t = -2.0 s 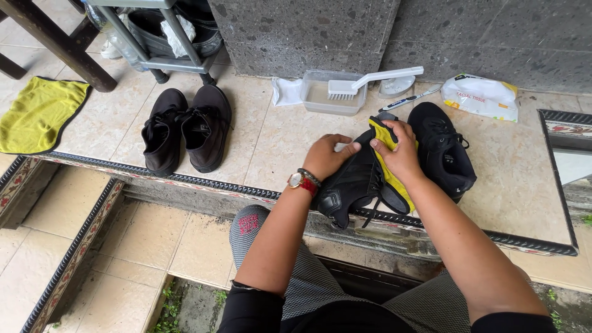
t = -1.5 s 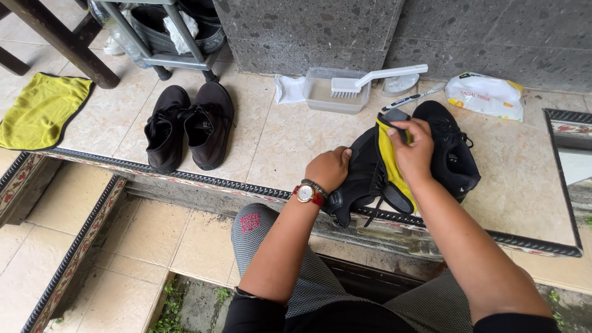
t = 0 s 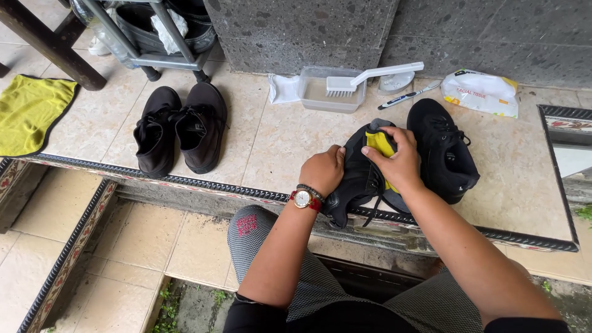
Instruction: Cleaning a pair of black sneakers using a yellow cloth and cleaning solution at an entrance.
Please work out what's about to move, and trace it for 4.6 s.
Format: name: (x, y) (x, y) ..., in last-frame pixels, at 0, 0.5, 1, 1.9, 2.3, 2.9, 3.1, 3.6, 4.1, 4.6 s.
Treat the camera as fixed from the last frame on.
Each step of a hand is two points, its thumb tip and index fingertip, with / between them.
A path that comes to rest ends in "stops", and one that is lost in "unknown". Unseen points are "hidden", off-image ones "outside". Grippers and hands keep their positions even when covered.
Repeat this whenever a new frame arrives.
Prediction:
black lace-up sneaker: (356, 178) (354, 179) (356, 179) (358, 179) (358, 179) (358, 179) (361, 177) (362, 188) stops
yellow and grey cloth: (381, 153) (382, 165) (381, 154) (384, 161) (389, 159) (393, 162) (397, 168) (404, 159) (397, 157) (399, 158)
left hand: (342, 149)/(341, 153) (342, 150)/(341, 153) (343, 150)/(341, 155) (342, 151)/(341, 156) (345, 154)/(342, 157) (344, 151)/(342, 157) (345, 153)/(343, 158) (347, 163)/(344, 162) (352, 165)/(345, 161) (353, 164)/(346, 158)
right hand: (366, 151)/(382, 131) (381, 139)/(386, 133) (373, 147)/(378, 125) (385, 145)/(385, 137) (361, 148)/(371, 141) (371, 156)/(370, 146) (392, 140)/(394, 131) (357, 162)/(352, 153) (362, 150)/(360, 140) (362, 153)/(359, 144)

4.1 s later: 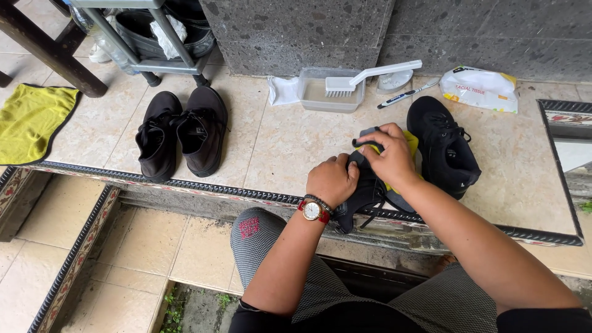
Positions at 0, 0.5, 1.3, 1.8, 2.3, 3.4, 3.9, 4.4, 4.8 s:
black lace-up sneaker: (364, 188) (365, 187) (367, 174) (367, 182) (360, 172) (363, 176) (364, 163) (344, 150) (350, 153)
yellow and grey cloth: (398, 155) (399, 157) (399, 171) (390, 171) (396, 163) (401, 173) (404, 175) (394, 176) (392, 177)
left hand: (352, 164)/(346, 161) (354, 164)/(347, 158) (352, 162)/(353, 149) (364, 166)/(351, 151) (344, 163)/(339, 149) (347, 168)/(344, 154) (338, 153)/(350, 145) (332, 153)/(344, 151) (343, 154)/(357, 155)
right hand: (362, 149)/(360, 140) (362, 152)/(359, 143) (397, 143)/(397, 136) (380, 156)/(375, 149) (391, 139)/(390, 132) (398, 142)/(398, 129) (405, 148)/(400, 133) (402, 155)/(399, 137) (393, 162)/(389, 152)

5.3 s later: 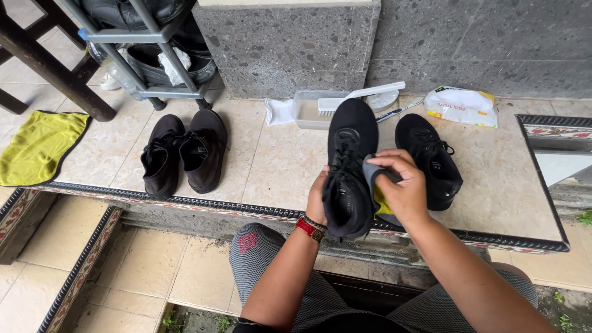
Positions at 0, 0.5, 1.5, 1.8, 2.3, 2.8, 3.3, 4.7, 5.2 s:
black lace-up sneaker: (350, 166) (358, 169) (351, 169) (350, 170) (353, 171) (336, 159) (348, 169) (337, 158) (330, 150)
yellow and grey cloth: (377, 188) (375, 184) (376, 184) (373, 191) (379, 179) (373, 186) (391, 186) (379, 198) (369, 203)
left hand: (330, 170)/(342, 169) (335, 168)/(346, 163) (328, 168)/(338, 163) (329, 168)/(341, 164) (329, 167)/(347, 163) (310, 160)/(336, 155) (320, 160)/(339, 155) (366, 193)/(307, 155) (354, 180)/(298, 147)
right hand: (376, 173)/(371, 162) (371, 176)/(360, 166) (370, 182)/(363, 163) (364, 183)/(358, 168) (375, 170)/(378, 155) (374, 199)/(370, 191) (390, 186)/(387, 174) (362, 176)/(358, 169) (366, 183)/(358, 176)

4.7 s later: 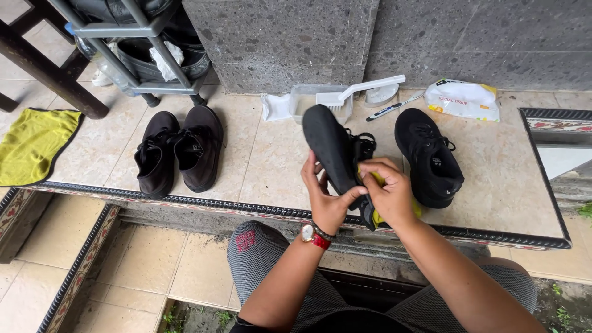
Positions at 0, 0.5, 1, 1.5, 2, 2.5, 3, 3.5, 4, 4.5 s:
black lace-up sneaker: (337, 155) (329, 147) (317, 146) (311, 153) (315, 157) (328, 162) (337, 170) (336, 171) (339, 161) (345, 170)
yellow and grey cloth: (379, 196) (370, 202) (368, 201) (366, 201) (383, 193) (382, 193) (389, 192) (381, 190) (384, 192) (372, 198)
left hand: (367, 192)/(306, 152) (354, 178)/(296, 144) (345, 166)/(285, 153) (324, 161)/(288, 168) (309, 165)/(286, 171) (312, 159)/(300, 165) (320, 165)/(313, 171) (322, 164)/(320, 168) (323, 163)/(320, 154) (356, 191)/(329, 160)
right hand: (362, 174)/(358, 167) (366, 181)/(358, 174) (364, 174)/(359, 165) (360, 181)/(360, 172) (397, 164)/(399, 161) (388, 166)/(393, 146) (394, 162)/(390, 154) (385, 173)/(378, 173) (393, 159)/(392, 157) (360, 176)/(363, 170)

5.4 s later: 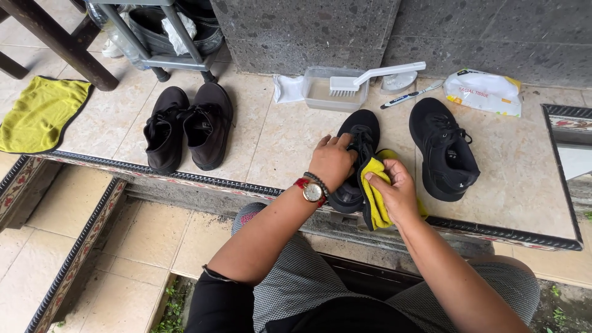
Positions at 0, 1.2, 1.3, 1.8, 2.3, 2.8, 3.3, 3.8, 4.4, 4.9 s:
yellow and grey cloth: (377, 191) (379, 190) (384, 186) (379, 192) (380, 188) (391, 190) (391, 190) (391, 190) (393, 184) (394, 183)
left hand: (349, 162)/(350, 157) (355, 143)/(349, 139) (357, 143)/(351, 139) (361, 149)/(373, 147) (362, 136)/(360, 130) (312, 121)/(298, 126) (341, 136)/(341, 130) (333, 142)/(332, 139) (348, 160)/(344, 153) (345, 153)/(343, 146)
right hand: (364, 176)/(374, 165) (368, 171)/(377, 169) (383, 158)/(387, 158) (368, 171)/(382, 164) (383, 168)/(386, 167) (390, 154)/(396, 129) (372, 135)/(367, 125) (394, 140)/(389, 137) (404, 158)/(406, 150) (385, 182)/(385, 162)

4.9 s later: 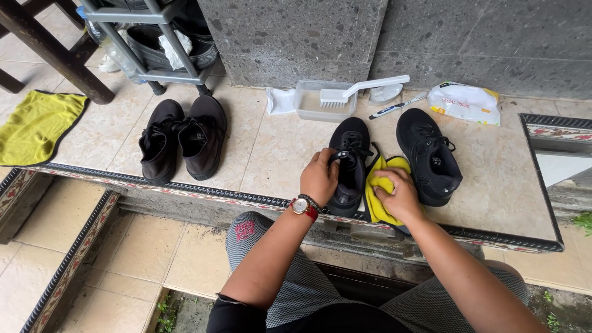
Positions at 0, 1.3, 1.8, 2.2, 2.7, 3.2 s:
black lace-up sneaker: (429, 155) (396, 172) (400, 170) (399, 168) (393, 169) (392, 166)
yellow and grey cloth: (385, 190) (377, 215) (377, 202) (329, 185) (310, 165) (318, 160)
left hand: (337, 162)/(335, 154) (364, 199)/(351, 182) (378, 218)/(376, 217) (292, 190)/(291, 172) (323, 178)/(321, 179) (335, 172)/(334, 166)
right hand: (377, 189)/(376, 170) (403, 199)/(407, 162) (421, 185)/(423, 153) (419, 185)/(426, 159) (402, 188)/(411, 161) (400, 186)/(406, 159)

